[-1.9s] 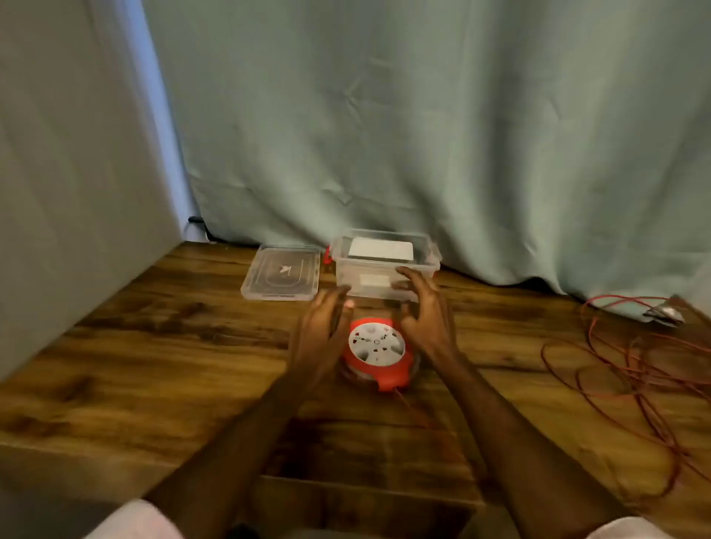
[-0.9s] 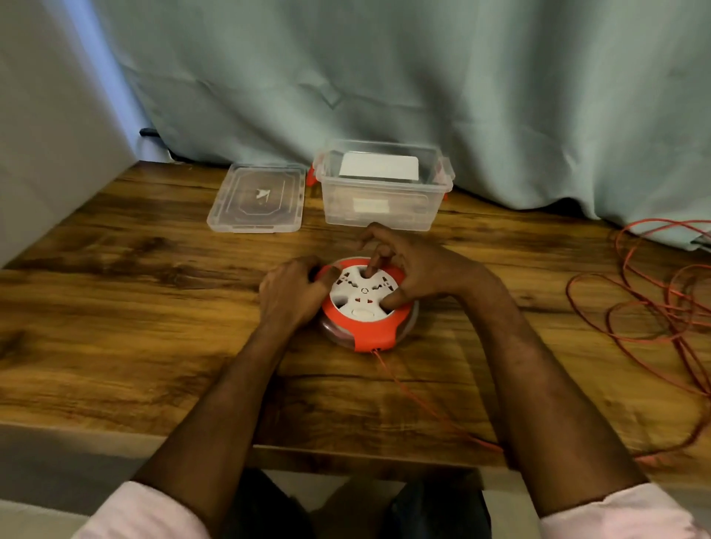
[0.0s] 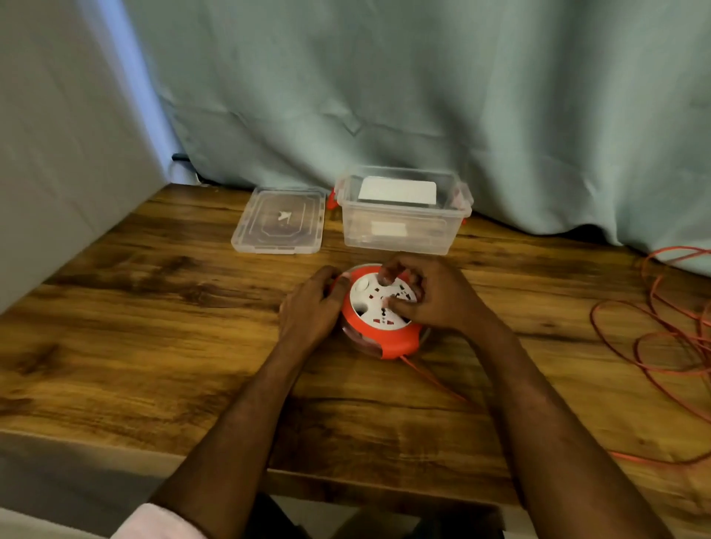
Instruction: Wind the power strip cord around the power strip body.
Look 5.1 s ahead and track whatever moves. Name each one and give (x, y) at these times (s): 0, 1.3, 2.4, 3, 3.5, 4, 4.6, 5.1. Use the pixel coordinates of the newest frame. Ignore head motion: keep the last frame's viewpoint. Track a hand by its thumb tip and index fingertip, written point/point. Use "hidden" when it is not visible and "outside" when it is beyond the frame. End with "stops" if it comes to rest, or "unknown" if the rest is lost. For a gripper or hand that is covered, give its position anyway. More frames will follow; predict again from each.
orange and white round power strip reel with cord: (383, 308) (386, 304) (380, 309) (387, 313) (384, 315) (380, 314) (390, 320) (386, 328)
left hand: (345, 270)/(341, 267) (358, 257)/(364, 273) (358, 257)/(366, 265) (359, 260)/(371, 265) (362, 263)/(370, 265) (362, 263)/(372, 266) (362, 267)/(377, 272) (365, 275)/(379, 271)
right hand: (385, 301)/(384, 280) (407, 298)/(383, 276) (367, 304)/(406, 301) (409, 311)/(381, 261) (400, 323)/(387, 276) (373, 319)/(412, 309) (415, 311)/(376, 274) (409, 322)/(380, 261)

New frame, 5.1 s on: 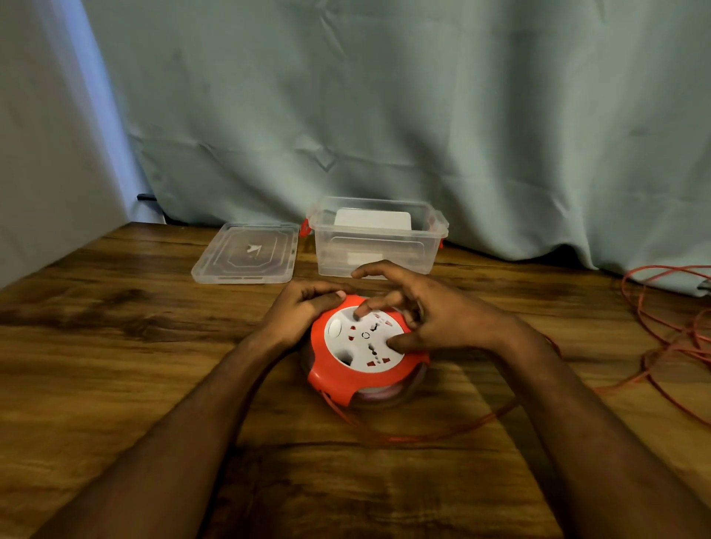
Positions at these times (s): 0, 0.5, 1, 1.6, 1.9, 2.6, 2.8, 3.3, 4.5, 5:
orange and white round power strip reel with cord: (366, 347) (361, 343) (354, 332) (357, 334) (362, 335) (362, 334) (361, 332) (358, 326) (360, 326) (347, 314)
left hand: (340, 294)/(356, 289) (339, 293)/(350, 294) (329, 285)/(340, 285) (335, 287)/(328, 290) (335, 290)/(340, 286) (332, 289)/(337, 281) (330, 288)/(336, 282) (328, 283)/(331, 276) (327, 281)/(337, 278) (312, 274)/(319, 269)
right hand: (392, 343)/(356, 274) (363, 362)/(362, 301) (342, 337)/(390, 319) (360, 326)/(368, 304) (385, 330)/(351, 281) (375, 349)/(356, 276) (360, 346)/(375, 308) (337, 320)/(392, 323) (349, 331)/(400, 320) (396, 386)/(409, 372)

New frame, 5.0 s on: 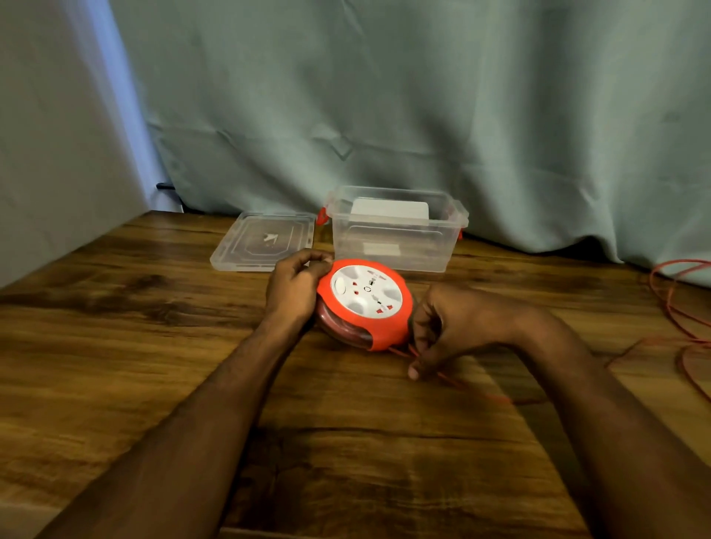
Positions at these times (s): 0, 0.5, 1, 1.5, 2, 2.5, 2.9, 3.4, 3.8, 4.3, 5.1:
orange and white round power strip reel with cord: (364, 302) (372, 307) (379, 315) (385, 327) (380, 316) (381, 314) (386, 313) (383, 312) stops
left hand: (330, 262)/(337, 258) (335, 267)/(344, 262) (344, 268)/(353, 262) (354, 275)/(363, 273) (344, 267)/(345, 275) (352, 267)/(355, 267) (352, 265)/(358, 266) (348, 263)/(356, 262) stops
right hand: (414, 375)/(428, 362) (482, 306)/(491, 301) (402, 317)/(375, 253) (407, 336)/(382, 236) (383, 331)/(387, 259) (369, 313)/(424, 311) (415, 317)/(414, 283) (393, 329)/(412, 287) (373, 317)/(420, 308) (407, 302)/(411, 272) (380, 325)/(400, 282)

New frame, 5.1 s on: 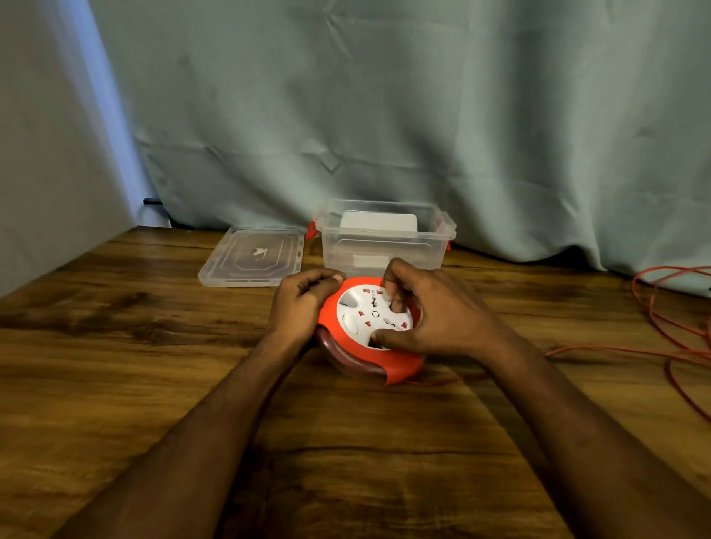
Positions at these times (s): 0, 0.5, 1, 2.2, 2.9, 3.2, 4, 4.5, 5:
left hand: (334, 279)/(343, 277) (334, 276)/(343, 274) (335, 277)/(344, 274) (336, 278)/(347, 276) (336, 278)/(347, 274) (335, 277)/(346, 272) (342, 279)/(349, 275) (345, 280)/(350, 276) (349, 282)/(358, 294)
right hand: (372, 339)/(391, 296) (351, 312)/(398, 317) (397, 335)/(375, 289) (369, 310)/(392, 304) (384, 345)/(375, 271) (373, 342)/(384, 290) (410, 333)/(373, 240) (393, 346)/(373, 253) (384, 347)/(376, 273)

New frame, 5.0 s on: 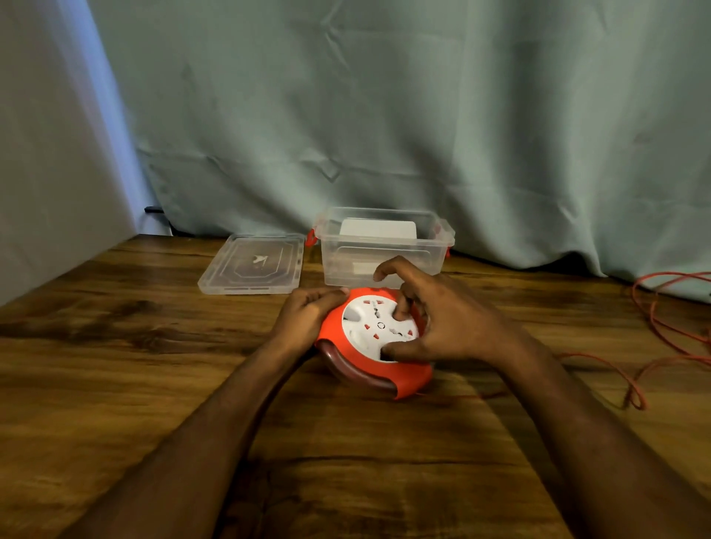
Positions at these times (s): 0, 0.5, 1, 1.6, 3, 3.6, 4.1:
left hand: (348, 289)/(357, 301) (343, 288)/(355, 295) (344, 289)/(356, 294) (341, 285)/(353, 292) (341, 286)/(354, 291) (338, 285)/(350, 288) (336, 283)/(347, 284)
right hand: (383, 354)/(375, 280) (377, 318)/(375, 294) (401, 338)/(369, 260) (393, 347)/(372, 253) (383, 353)/(384, 294) (353, 331)/(411, 334) (400, 323)/(390, 320)

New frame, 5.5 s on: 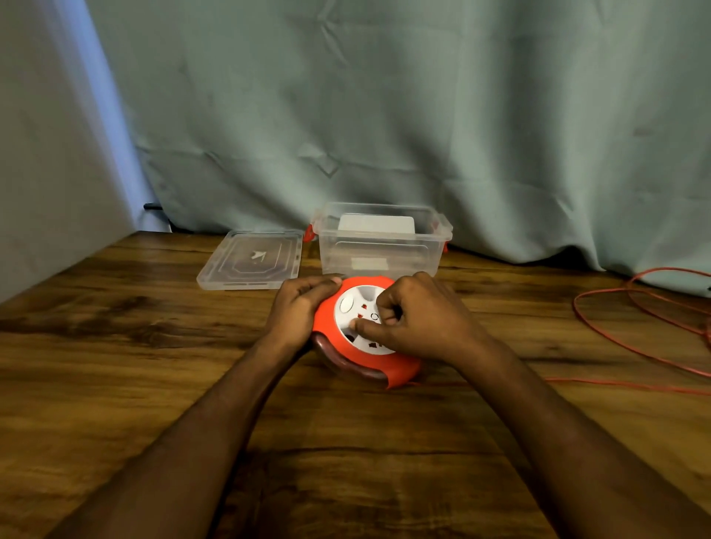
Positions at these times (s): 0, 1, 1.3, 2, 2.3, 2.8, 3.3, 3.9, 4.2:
left hand: (336, 281)/(349, 281) (340, 284)/(351, 285) (335, 282)/(345, 280) (335, 285)/(347, 289) (336, 284)/(349, 291) (342, 286)/(353, 294) (340, 286)/(349, 293) stops
right hand: (350, 322)/(403, 329) (387, 350)/(382, 289) (374, 344)/(378, 286) (357, 331)/(400, 320) (374, 310)/(384, 293) (398, 342)/(370, 278) (370, 348)/(382, 309) (396, 333)/(370, 298) (399, 337)/(368, 298)

